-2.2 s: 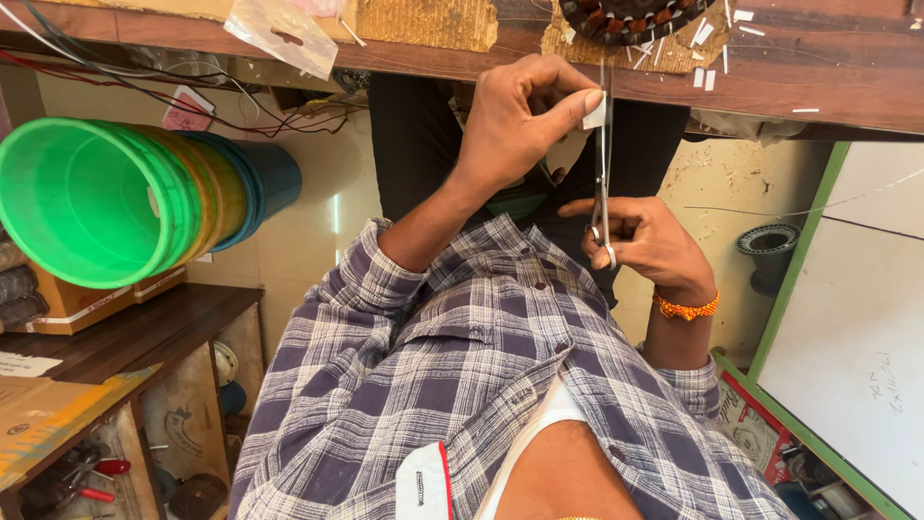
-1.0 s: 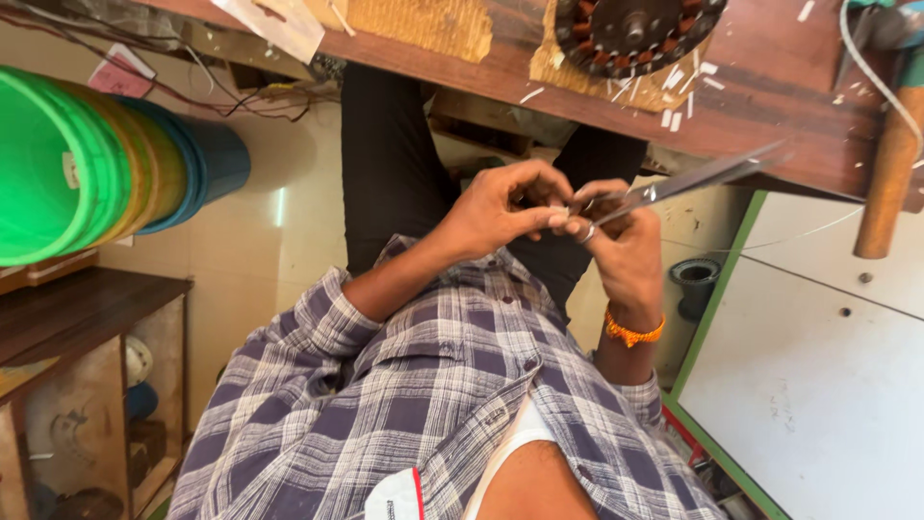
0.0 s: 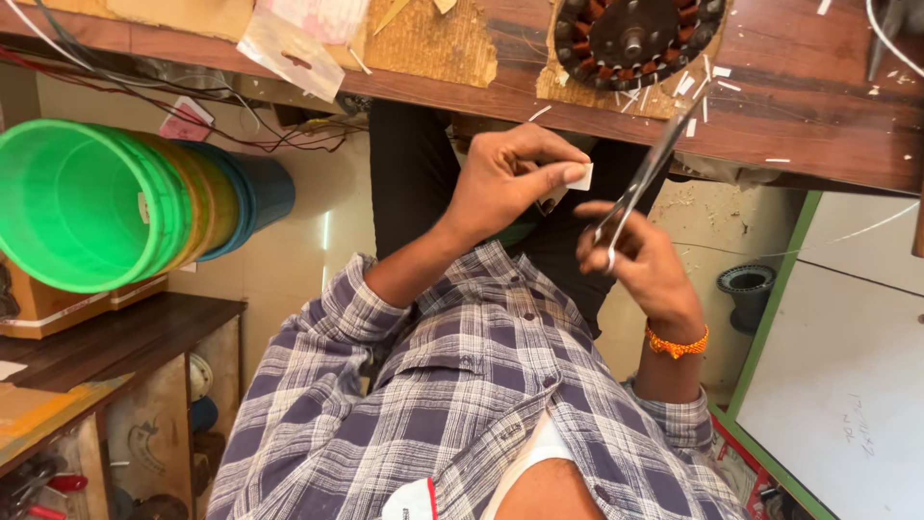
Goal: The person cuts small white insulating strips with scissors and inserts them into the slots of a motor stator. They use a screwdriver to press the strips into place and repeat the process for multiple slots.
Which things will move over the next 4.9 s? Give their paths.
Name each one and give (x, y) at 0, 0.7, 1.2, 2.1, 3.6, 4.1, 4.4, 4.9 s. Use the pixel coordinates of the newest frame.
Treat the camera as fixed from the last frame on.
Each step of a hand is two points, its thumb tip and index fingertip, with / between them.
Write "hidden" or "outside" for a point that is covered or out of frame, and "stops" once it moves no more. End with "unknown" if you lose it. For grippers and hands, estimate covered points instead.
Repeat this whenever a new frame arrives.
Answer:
steel scissors: (641, 182) (580, 221) (586, 218) (737, 180) (580, 226) (586, 231) (607, 230) (821, 46)
small white insulating paper piece: (580, 176) (573, 162) (575, 161) (586, 171) (568, 167) (570, 172) (568, 139) (551, 223)
left hand: (574, 173)/(580, 159) (570, 150)/(571, 146) (573, 149)/(574, 147) (568, 157)/(568, 157) (570, 155)/(568, 160) (572, 156)/(568, 161) (553, 138)/(556, 135) (540, 220)/(549, 202)
right hand: (588, 259)/(580, 213) (565, 311)/(546, 256) (571, 307)/(553, 256) (648, 242)/(646, 180) (564, 304)/(553, 261) (574, 309)/(564, 280) (587, 297)/(580, 272) (814, 128)/(857, 85)

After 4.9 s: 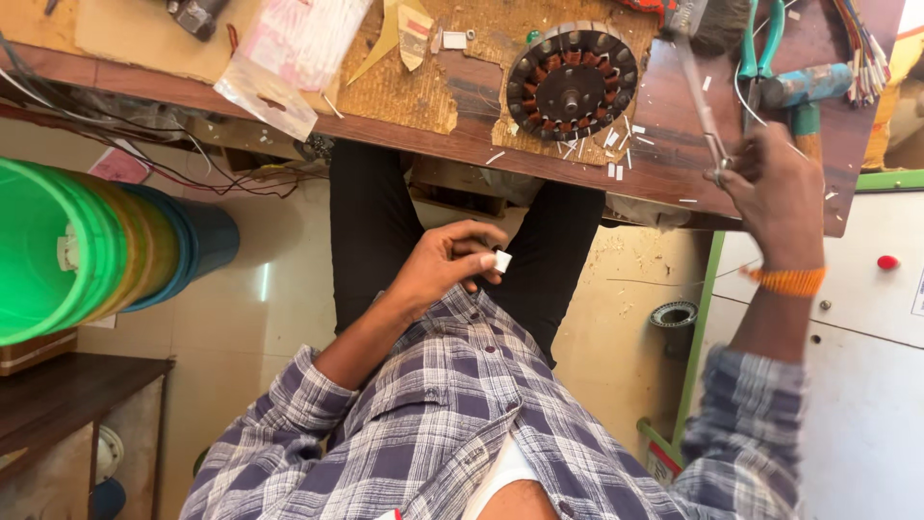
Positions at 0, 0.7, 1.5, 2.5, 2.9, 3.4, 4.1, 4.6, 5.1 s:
steel scissors: (706, 118) (697, 135) stops
small white insulating paper piece: (501, 261) (507, 236) (517, 242) (516, 235) (518, 234) (507, 244) (516, 250) (523, 246) (533, 268)
left hand: (491, 259)/(498, 243) (500, 235)/(496, 232) (507, 239)/(511, 235) (517, 239)/(516, 230) (509, 233)/(518, 224) (495, 243)/(496, 237) (510, 250)/(507, 244) (516, 247)/(512, 238) (522, 291)/(540, 255)
right hand: (709, 182)/(736, 149) (513, 240)/(515, 226) (520, 243)/(525, 238) (527, 236)/(524, 224) (522, 234)/(522, 222) (507, 247)/(519, 243) (520, 253)/(522, 241) (519, 250)/(530, 238) (538, 266)/(542, 260)

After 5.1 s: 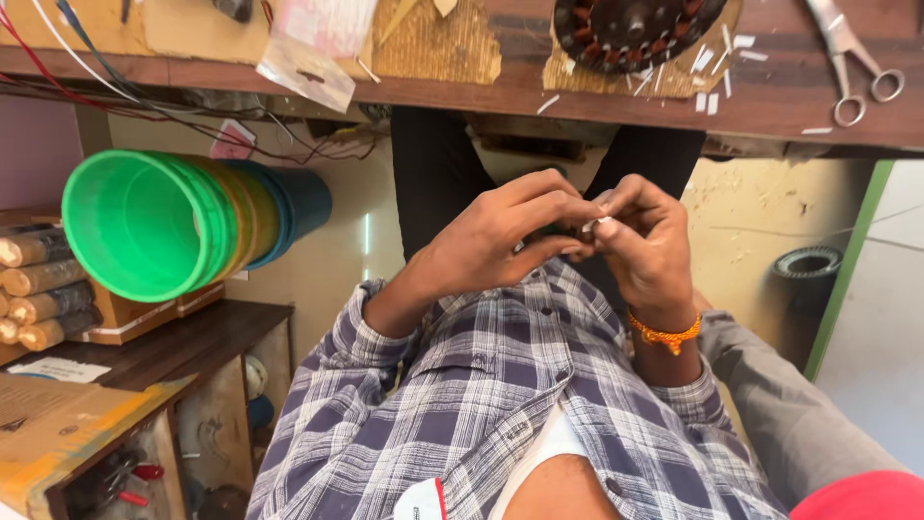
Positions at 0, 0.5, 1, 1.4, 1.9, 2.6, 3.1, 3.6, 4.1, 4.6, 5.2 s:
small white insulating paper piece: (592, 224) (580, 244) (721, 168) (734, 86) (706, 60) (713, 45) (718, 43) (706, 43) (719, 26) (720, 12) (710, 31)
motor stator with copper windings: (637, 20) (637, 20) (637, 20) (666, 45) (680, 42) (696, 32) (708, 24) (704, 20) (710, 11) (709, 2) (693, 14)
left hand: (576, 252)/(595, 211) (576, 248)/(572, 236) (634, 15)/outside (654, 64)/outside (669, 64)/outside (691, 45)/(707, 3) (695, 45)/outside (698, 37)/outside (704, 32)/outside (715, 21)/outside (699, 28)/outside
right hand: (601, 220)/(606, 214) (587, 239)/(592, 237) (723, 162)/(743, 167) (737, 81)/(758, 88) (712, 56)/(725, 55) (735, 49)/(734, 34) (732, 42)/(740, 45) (737, 38)/(723, 43) (731, 28)/(724, 29) (758, 31)/(739, 27) (724, 42)/(713, 33)

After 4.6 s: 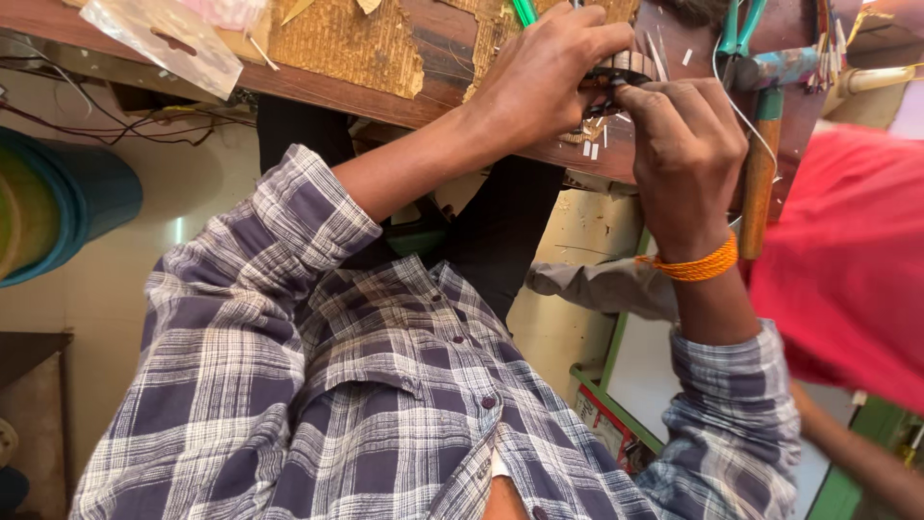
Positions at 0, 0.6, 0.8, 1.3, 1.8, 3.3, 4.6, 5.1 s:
small white insulating paper piece: (618, 84) (608, 97) (614, 86) (630, 81) (637, 115) (567, 149) (584, 97) (632, 100)
motor stator with copper windings: (618, 75) (610, 84) (618, 73) (608, 63) (579, 50) (579, 50) (592, 54) (596, 89)
left hand: (603, 87)/(622, 50) (593, 90)/(618, 66) (593, 88)/(608, 59) (594, 70)/(603, 20) unknown
right hand: (642, 105)/(632, 99) (616, 108)/(613, 100) (618, 102)/(624, 90) (642, 79)/(650, 77) (642, 122)/(644, 112) (576, 147)/(580, 136) (587, 89)/(601, 96) (628, 101)/(649, 106)

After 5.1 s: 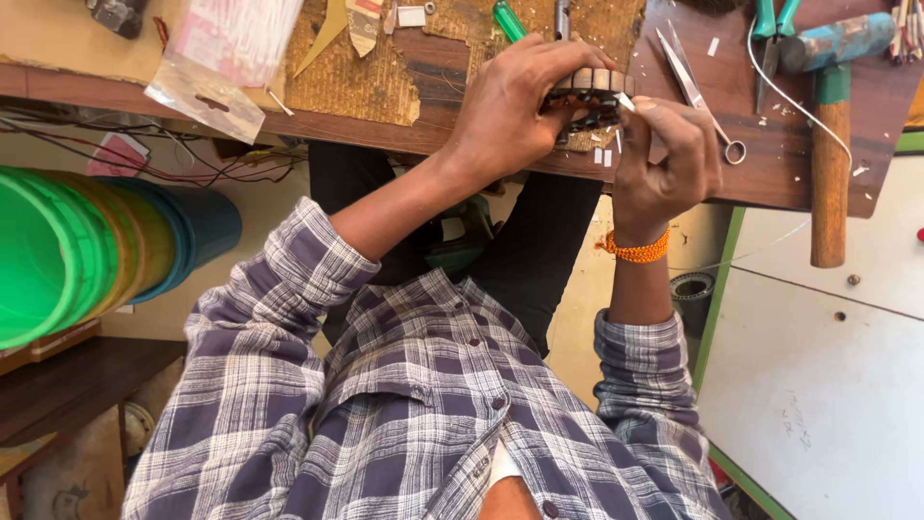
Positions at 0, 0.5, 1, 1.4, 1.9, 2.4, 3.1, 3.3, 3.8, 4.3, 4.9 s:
small white insulating paper piece: (625, 101) (616, 107) (613, 116) (617, 115) (679, 133) (699, 130) (605, 200) (619, 189) (578, 204) (521, 257) (617, 185)
motor stator with copper windings: (589, 95) (594, 94) (596, 102) (598, 101) (600, 106) (580, 78) (549, 57) stops
left hand: (583, 103)/(600, 67) (582, 103)/(602, 65) (588, 108)/(611, 72) (588, 107)/(598, 78) (595, 108)/(599, 79) (569, 93)/(576, 22) (563, 41)/outside (557, 49)/outside (550, 224)/(570, 187) (520, 266)/(519, 251) (545, 70)/outside
right hand: (623, 103)/(643, 106) (626, 112)/(633, 106) (623, 119)/(628, 113) (624, 114)/(631, 110) (679, 132)/(692, 127) (699, 140)/(717, 126) (613, 201)/(621, 195) (623, 195)/(633, 186) (586, 208)/(591, 203) (530, 255)/(535, 250) (624, 183)/(635, 164)

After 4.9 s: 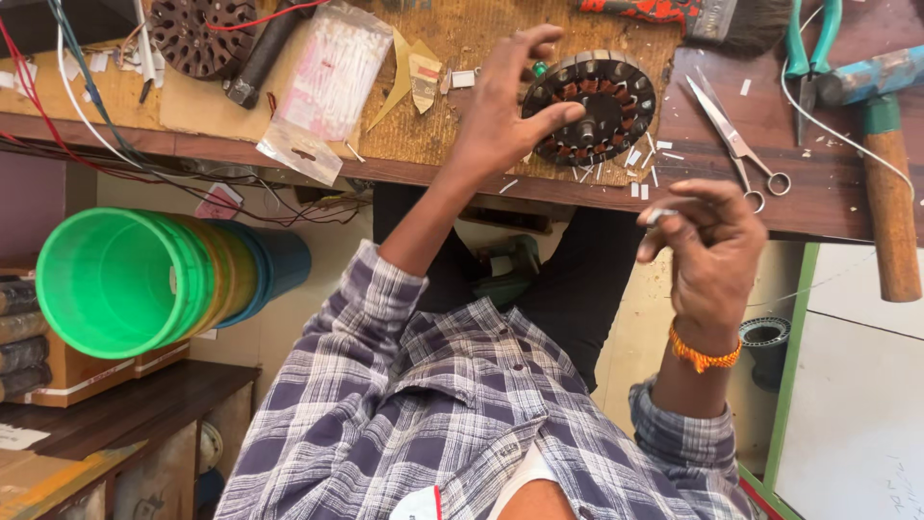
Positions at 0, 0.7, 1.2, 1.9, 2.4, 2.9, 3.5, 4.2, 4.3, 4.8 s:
small white insulating paper piece: (660, 215) (634, 172) (624, 163) (642, 163) (619, 165) (615, 153) (617, 150) (619, 136) hidden hidden
motor stator with copper windings: (592, 110) (613, 154) (615, 145) (617, 143) (608, 147) (618, 140) (625, 138) (635, 123) (636, 122) (641, 114)
left hand: (586, 114)/(563, 41) (599, 173)/(603, 129) (612, 155)/(635, 72) (625, 162)/(625, 63) (608, 166)/(624, 121) (607, 164)/(615, 129) (615, 159)/(612, 135) (627, 143)/(623, 121) (624, 144)/(624, 118) (630, 136)/(635, 112)
right hand: (667, 213)/(677, 195) (643, 168)/(655, 165) (637, 162)/(636, 158) (647, 162)/(659, 163) (638, 164)/(635, 165) (639, 168)/(623, 159) (629, 159)/(617, 153) (632, 145)/(623, 142) (633, 144)/(628, 138) (637, 139)/(631, 132)

